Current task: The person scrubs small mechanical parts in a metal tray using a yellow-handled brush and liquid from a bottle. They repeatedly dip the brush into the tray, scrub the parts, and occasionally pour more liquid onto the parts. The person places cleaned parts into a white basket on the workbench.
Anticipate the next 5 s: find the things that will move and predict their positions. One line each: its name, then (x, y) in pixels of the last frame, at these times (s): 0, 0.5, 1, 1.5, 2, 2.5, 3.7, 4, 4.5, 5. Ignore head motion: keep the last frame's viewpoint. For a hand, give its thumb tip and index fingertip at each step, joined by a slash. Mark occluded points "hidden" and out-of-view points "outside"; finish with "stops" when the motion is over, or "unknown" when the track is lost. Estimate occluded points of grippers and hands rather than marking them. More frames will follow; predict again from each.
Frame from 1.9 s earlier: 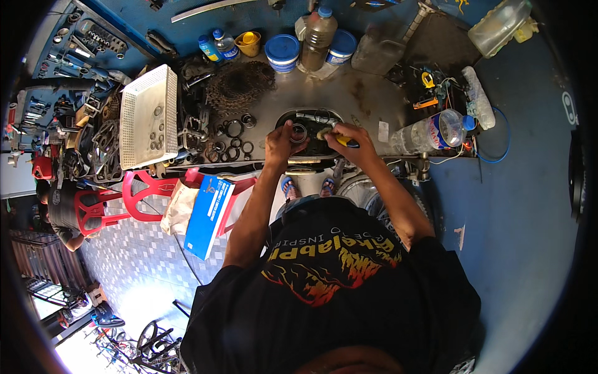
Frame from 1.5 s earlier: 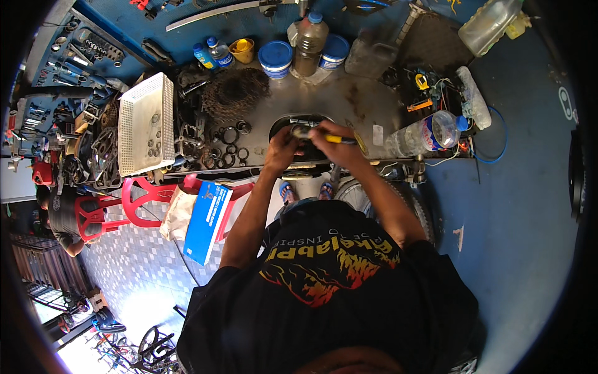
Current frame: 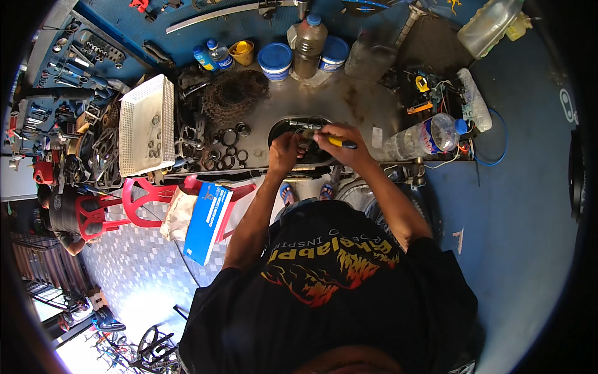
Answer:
yellow-handled brush: (333, 141) (338, 140) (333, 132) (340, 135) (339, 141) (318, 139) (333, 135) (327, 144) (329, 151) (330, 155)
left hand: (296, 133)/(301, 136) (295, 136)/(298, 140) (301, 135)/(300, 138) (297, 130)/(296, 131) (304, 135)/(304, 129) (290, 139)/(295, 132) (288, 129)/(293, 124) (290, 132)/(296, 131) (291, 134)/(296, 139) (296, 133)/(299, 144)
right hand: (316, 143)/(321, 139) (323, 140)/(325, 135) (317, 131)/(323, 130) (323, 128)/(329, 136) (326, 143)/(328, 141) (307, 134)/(310, 131) (318, 132)/(322, 135) (313, 143)/(316, 140) (314, 151)/(319, 147) (318, 156)/(321, 152)

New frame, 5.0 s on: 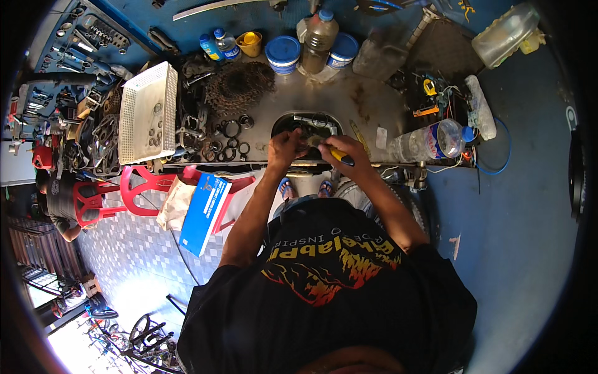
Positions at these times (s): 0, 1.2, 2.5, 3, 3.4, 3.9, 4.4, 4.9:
yellow-handled brush: (334, 152) (320, 147) (333, 148) (328, 151) (336, 146) (330, 155) (322, 149) (336, 136)
left hand: (299, 129)/(302, 140) (295, 141)/(296, 135) (295, 126)/(302, 122) (292, 131)/(297, 132) (297, 132)/(301, 136) (303, 142)/(303, 126) (302, 142)/(307, 134) (300, 139)/(304, 133)
right hand: (321, 153)/(325, 149) (307, 147)/(309, 142) (323, 145)/(328, 143) (318, 152)/(318, 141) (324, 150)/(321, 141) (321, 158)/(323, 151) (311, 149)/(312, 141) (322, 133)/(326, 127)

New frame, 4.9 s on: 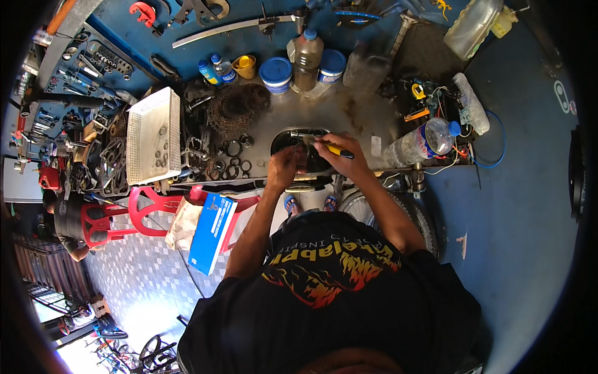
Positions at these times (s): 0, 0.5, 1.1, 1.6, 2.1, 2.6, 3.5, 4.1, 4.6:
yellow-handled brush: (331, 148) (335, 146) (330, 154) (330, 155) (329, 156) (321, 154) (321, 163) (328, 157) (351, 151)
left hand: (298, 153)/(302, 148) (297, 146)/(300, 141) (290, 148)/(291, 144) (288, 152)/(292, 153) (292, 159)/(294, 148) (296, 157)/(299, 151) (290, 150)/(293, 145) (289, 148)/(293, 147) (312, 165)/(314, 160)
right hand: (317, 146)/(321, 140) (320, 142)/(325, 143) (315, 157)/(318, 151) (317, 163)/(315, 153) (317, 161)/(319, 154) (310, 150)/(311, 144) (310, 163)/(312, 156) (318, 162)/(319, 154) (339, 150)/(340, 143)

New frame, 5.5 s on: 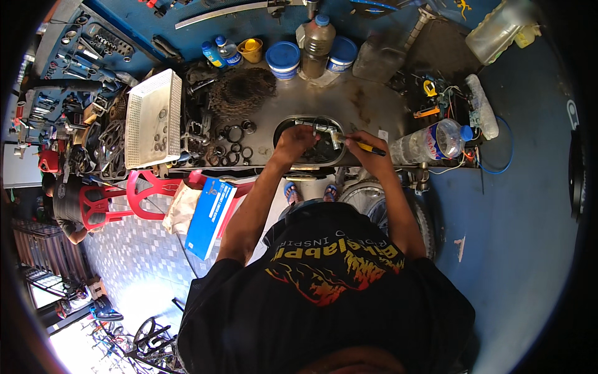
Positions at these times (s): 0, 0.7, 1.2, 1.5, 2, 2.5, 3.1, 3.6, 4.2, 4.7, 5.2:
yellow-handled brush: (361, 145) (375, 150) (374, 149) (375, 153) (374, 152) (376, 152) (366, 146) (359, 145) (336, 144) (334, 144) (341, 146)
dark metal ring: (312, 137) (344, 129) (253, 89) (152, 107) hidden hidden hidden hidden hidden hidden hidden
short silver metal cylinder: (335, 139) (335, 139) (335, 139) (335, 139) (335, 139) (335, 139) (335, 139) (333, 142) (309, 144) (308, 143) (306, 137)
left hand: (315, 134)/(314, 130) (341, 139)/(341, 133) (247, 93)/(246, 90) (148, 105)/(149, 110) (160, 90)/(160, 88) (329, 145)/(325, 137) (329, 153)/(332, 127) (331, 155)/(333, 130) (311, 158)/(308, 132) (313, 157)/(309, 132) (313, 151)/(305, 128)
right hand: (349, 143)/(349, 138) (359, 145)/(360, 142) (361, 145)/(364, 144) (362, 149)/(364, 147) (358, 147)/(360, 144) (362, 144)/(364, 138) (353, 141)/(356, 137) (346, 143)/(349, 137) (321, 138)/(327, 142) (319, 133)/(329, 137) (330, 141)/(338, 140)

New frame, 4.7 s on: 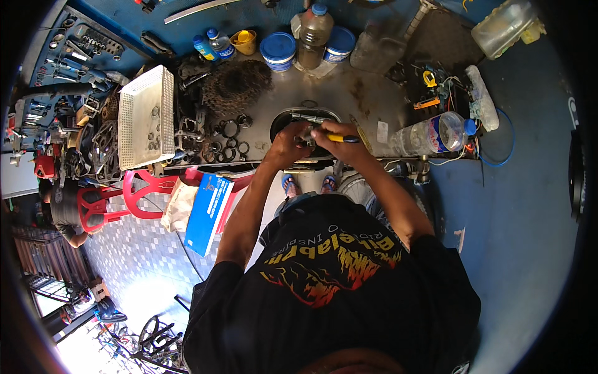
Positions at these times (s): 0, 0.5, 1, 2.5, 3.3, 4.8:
yellow-handled brush: (333, 137) (340, 139) (347, 120) (345, 123) (336, 123) (340, 143)
short silver metal cylinder: (306, 137) (304, 130) (310, 135) (301, 126) (302, 133) (299, 122)
left hand: (311, 151)/(307, 125) (311, 144)/(302, 120) (310, 135)/(306, 120) (306, 127)/(302, 117) (309, 137)/(304, 125) (291, 119)/(293, 117)
right hand: (317, 126)/(328, 129) (328, 134)/(337, 132) (332, 107)/(330, 119) (336, 111)/(330, 119) (318, 120)/(327, 124) (330, 146)/(334, 136)

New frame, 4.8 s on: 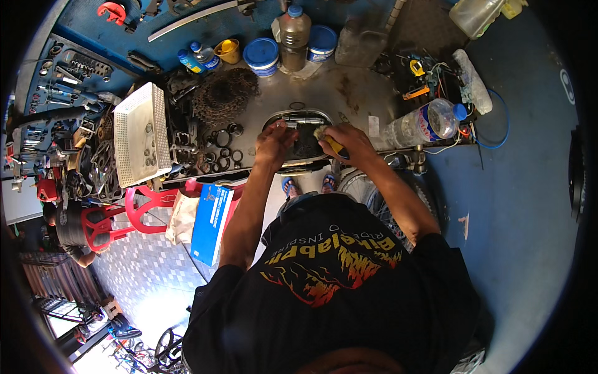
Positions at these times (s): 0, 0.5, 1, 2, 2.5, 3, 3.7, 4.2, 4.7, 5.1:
yellow-handled brush: (332, 142) (336, 131) (328, 127) (324, 134) (328, 139) (329, 126) (332, 127) (331, 134) (322, 125) (344, 137)
short silver metal cylinder: (289, 125) (288, 123) (304, 138) (296, 137) (291, 137) (301, 133) (293, 125) (295, 130) (296, 128) (301, 125)
left hand: (281, 123)/(283, 121) (286, 125)/(282, 117) (296, 138)/(295, 128) (291, 133)/(296, 128) (287, 131)/(292, 124) (296, 131)/(296, 122) (287, 124)/(288, 114) (292, 129)/(292, 120) (287, 125)/(289, 115) (299, 126)/(298, 116)
right hand: (321, 145)/(325, 136) (322, 129)/(328, 134) (312, 118)/(314, 127) (310, 127)/(313, 125) (318, 133)/(325, 133) (313, 117)/(315, 127) (316, 120)/(317, 126) (319, 132)/(328, 132) (308, 122)/(314, 124) (332, 134)/(337, 135)

